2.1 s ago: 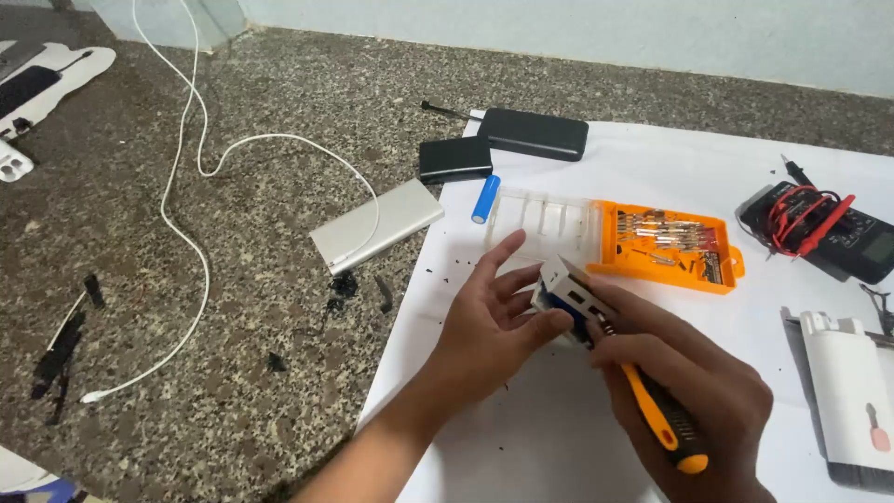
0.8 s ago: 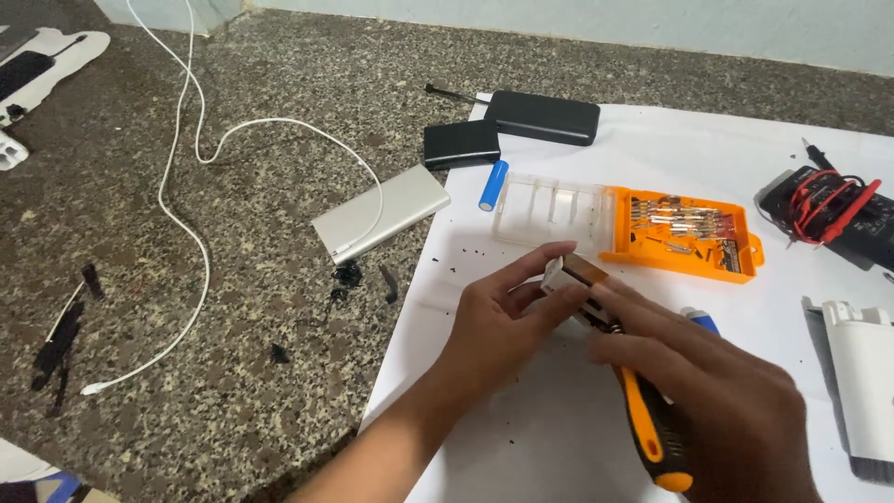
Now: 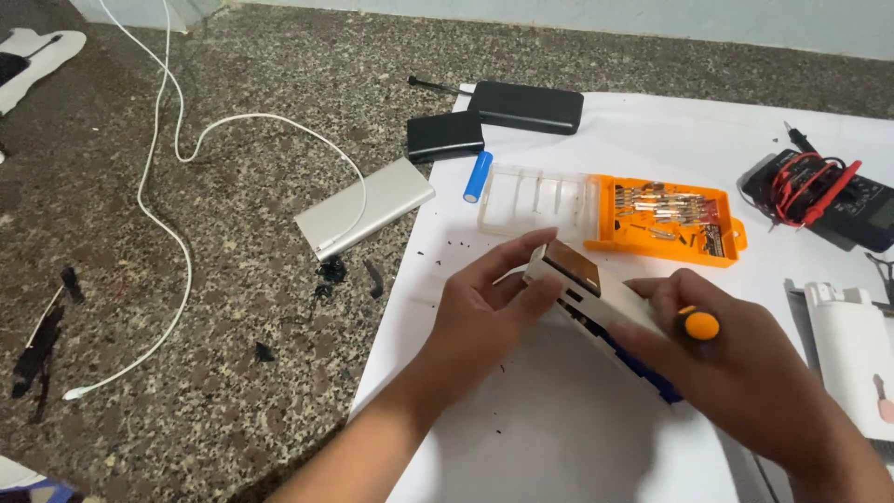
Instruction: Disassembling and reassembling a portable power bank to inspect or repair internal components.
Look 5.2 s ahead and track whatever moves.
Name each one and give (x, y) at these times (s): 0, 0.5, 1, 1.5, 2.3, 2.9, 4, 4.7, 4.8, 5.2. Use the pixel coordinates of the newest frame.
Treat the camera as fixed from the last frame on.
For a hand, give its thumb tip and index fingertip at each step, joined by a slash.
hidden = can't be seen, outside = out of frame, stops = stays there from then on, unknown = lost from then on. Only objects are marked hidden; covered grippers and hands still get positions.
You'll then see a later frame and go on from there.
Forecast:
white power bank shell: (612, 306) (603, 311) (583, 316) (550, 320) (536, 320) (537, 321) (588, 298) (618, 285) (637, 278) (631, 294)
blue battery pack on white cover: (636, 363) (623, 367) (579, 370) (533, 376) (515, 374) (515, 371) (529, 336) (536, 339) (538, 339) (545, 363)
small circuit board with USB ports: hidden hidden hidden hidden hidden hidden (509, 295) (520, 315) (516, 315) (505, 323)
orange and black screwdriver: (696, 327) (717, 326) (654, 335) (615, 341) (602, 353) (599, 364) (671, 340) (703, 308) (733, 290) (718, 275)
left hand: (556, 279)/(556, 231) (546, 269)/(549, 235) (526, 247)/(520, 237) (493, 241)/(535, 258) (482, 242)/(519, 249) (480, 245)/(517, 247) (458, 261)/(489, 237) (501, 261)/(505, 253) (504, 269)/(504, 250) (500, 334)/(524, 311)
right hand: (620, 329)/(685, 345) (615, 314)/(695, 349) (564, 350)/(599, 341) (532, 348)/(597, 383) (522, 352)/(613, 391) (523, 359)/(607, 402) (557, 325)/(613, 380) (610, 291)/(604, 304) (648, 282)/(626, 271) (655, 288)/(612, 274)

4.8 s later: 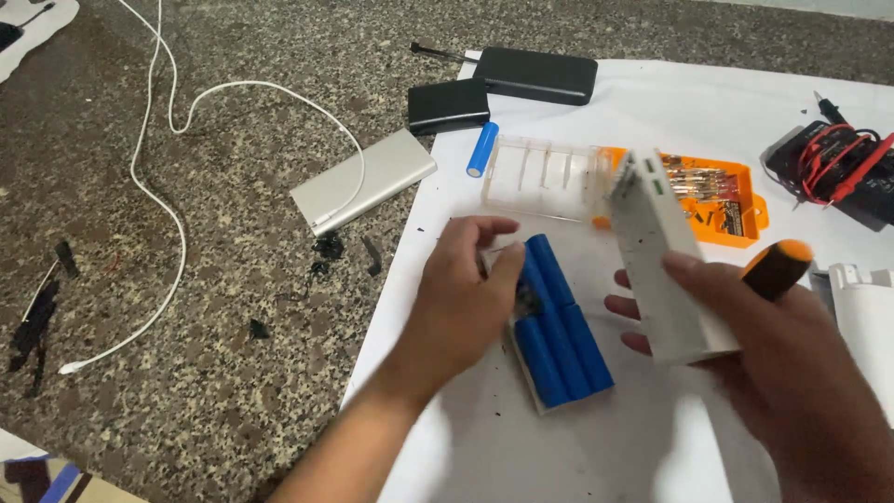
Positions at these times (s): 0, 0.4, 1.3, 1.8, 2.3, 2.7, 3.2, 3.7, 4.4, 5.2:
white power bank shell: (664, 258) (659, 275) (641, 326) (628, 389) (579, 415) stops
blue battery pack on white cover: (552, 324) (532, 295) stops
small circuit board with USB ports: (525, 298) (514, 306) (611, 315) (598, 304) (603, 361) (604, 369) (604, 350) (597, 299) (598, 324) (605, 355)
orange and black screwdriver: (771, 272) (760, 255) (722, 292) (682, 324) (737, 311) (651, 280) stops
left hand: (513, 249)/(513, 229) (508, 318)/(535, 294) (599, 325)/(600, 327) (587, 312)/(578, 307) (591, 353)/(589, 375) (577, 374)/(582, 390) (586, 349)/(589, 355) (593, 309)/(606, 267) (579, 307)/(594, 290) (568, 370)/(591, 384)
right hand: (672, 263)/(646, 251) (683, 270)/(632, 254) (657, 348)/(690, 351) (638, 399)/(659, 381) (656, 346)/(701, 357) (689, 311)/(702, 307) (642, 330)/(629, 317) (660, 350)/(642, 312) (627, 350)/(613, 311) (644, 319)/(626, 302)

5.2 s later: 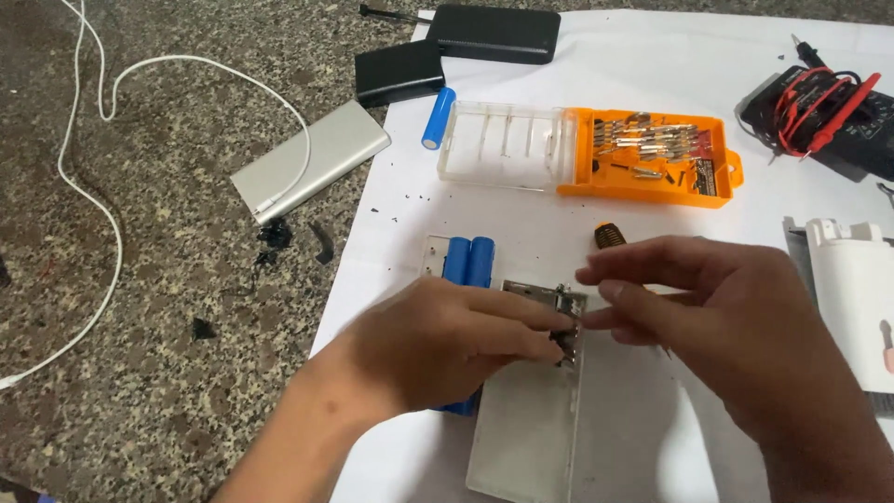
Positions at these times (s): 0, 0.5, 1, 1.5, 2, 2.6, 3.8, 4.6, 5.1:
small circuit board with USB ports: (566, 330) (563, 340) (563, 339) (559, 346) (558, 354) (556, 364) (562, 343) stops
left hand: (528, 349)/(550, 362) (543, 371)/(549, 370) (545, 366)/(550, 358) (565, 388)/(555, 346) (566, 366)/(556, 366) (546, 383)/(565, 362) (528, 362)/(559, 383) (522, 370)/(524, 394) (521, 373)/(500, 391)
right hand: (606, 288)/(589, 271) (619, 281)/(610, 269) (586, 317)/(577, 294) (567, 311)/(558, 303) (556, 319)/(562, 310) (561, 322)/(558, 313) (566, 321)/(560, 314) (562, 330)/(563, 310) (559, 328)/(556, 324)

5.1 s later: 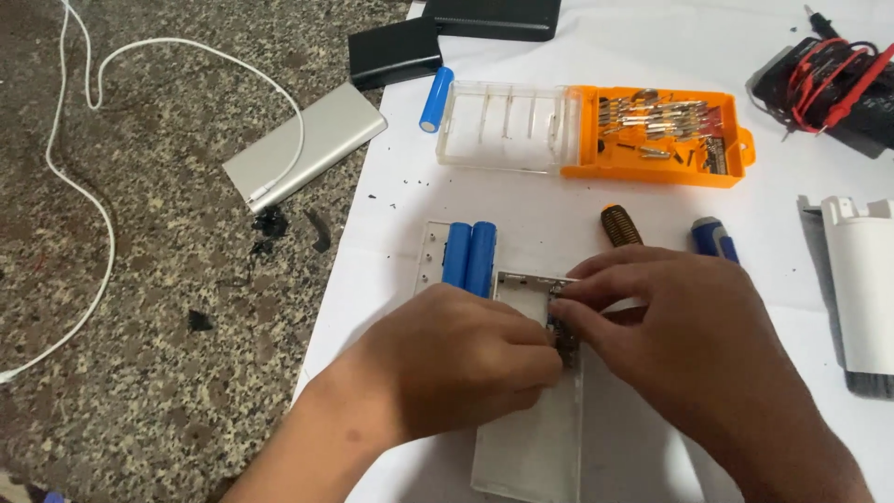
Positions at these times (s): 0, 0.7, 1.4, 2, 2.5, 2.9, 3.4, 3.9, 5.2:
white power bank shell: (535, 398) (534, 406) (529, 398) (605, 412) (623, 390) (619, 394) (612, 390) (610, 392) (603, 394)
left hand: (524, 360)/(503, 379) (561, 363)/(563, 369) (550, 367)/(568, 335) (582, 364)/(569, 258) (574, 358)/(572, 333) (571, 353)/(565, 339) (568, 358)/(566, 336) (560, 357)/(571, 337) (533, 321)/(569, 333)
right hand: (563, 314)/(561, 309) (563, 313)/(572, 312) (574, 312)/(580, 297) (582, 337)/(560, 290) (607, 356)/(581, 319) (591, 353)/(576, 327) (594, 349)/(576, 328) (599, 350)/(581, 334) (585, 346)/(574, 331)

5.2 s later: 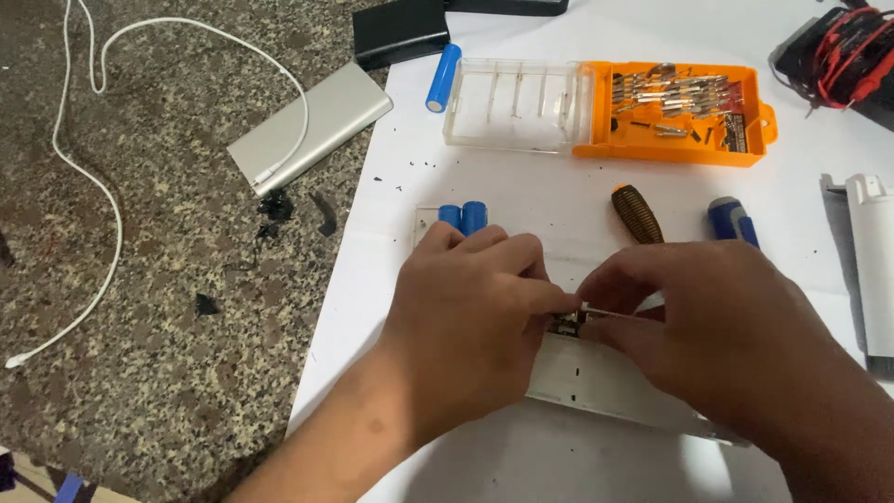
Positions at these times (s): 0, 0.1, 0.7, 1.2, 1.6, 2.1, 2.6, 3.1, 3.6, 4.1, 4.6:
white power bank shell: (615, 374) (616, 376) (603, 359) (583, 300) (580, 304) (609, 317) (599, 314) (579, 299) (564, 290) stops
small circuit board with USB ports: (563, 323) (564, 322) (566, 301) (563, 225) (554, 225) (578, 217) (571, 225) (570, 220) (554, 211) stops
left hand: (543, 301)/(580, 313) (544, 299)/(572, 316) (549, 287)/(582, 268) (555, 244)/(560, 192) (547, 239)/(554, 195) (592, 271)/(557, 176) (565, 240)/(552, 182) (540, 201)/(545, 158) (519, 196)/(534, 150) (518, 201)/(531, 146) (518, 202)/(521, 158)
right hand: (596, 327)/(585, 312) (594, 329)/(587, 314) (623, 307)/(606, 316) (601, 262)/(585, 211) (584, 255)/(569, 213) (604, 253)/(583, 224) (590, 255)/(579, 225) (583, 246)/(575, 224) (578, 239)/(570, 207) (582, 237)/(579, 211) (583, 234)/(585, 207)

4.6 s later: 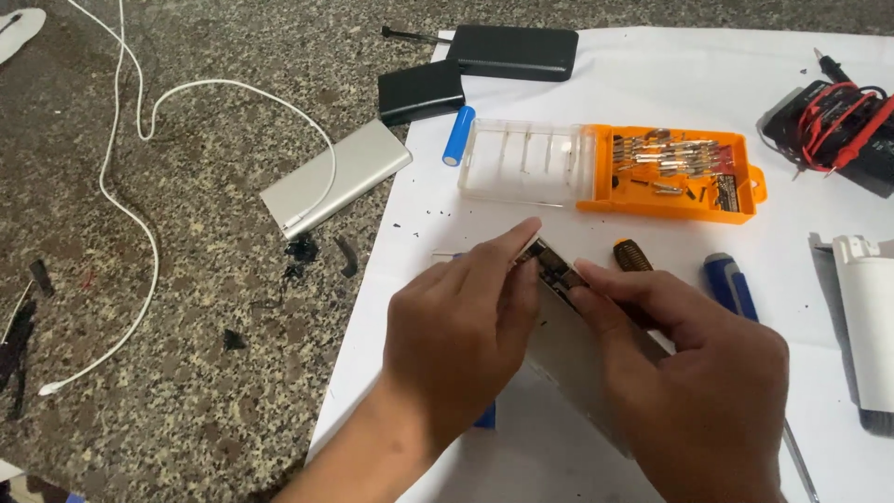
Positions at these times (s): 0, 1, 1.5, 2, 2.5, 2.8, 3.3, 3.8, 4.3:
white power bank shell: (570, 347) (566, 336) (573, 335) (571, 349) (549, 341) (556, 348) (555, 360) (559, 356) (555, 348)
left hand: (527, 265)/(530, 226) (525, 272)/(531, 237) (531, 283)/(542, 236) (551, 269)/(545, 232) (540, 272)/(519, 233) (544, 275)/(542, 251) (531, 252)/(533, 227) (539, 273)/(532, 220) (532, 266)/(526, 213)
right hand: (586, 293)/(588, 267) (601, 293)/(592, 270) (607, 290)/(596, 266) (589, 291)/(589, 267) (576, 313)/(581, 260) (581, 314)/(586, 262) (576, 281)/(570, 260) (580, 263)/(567, 255) (588, 254)/(573, 264)

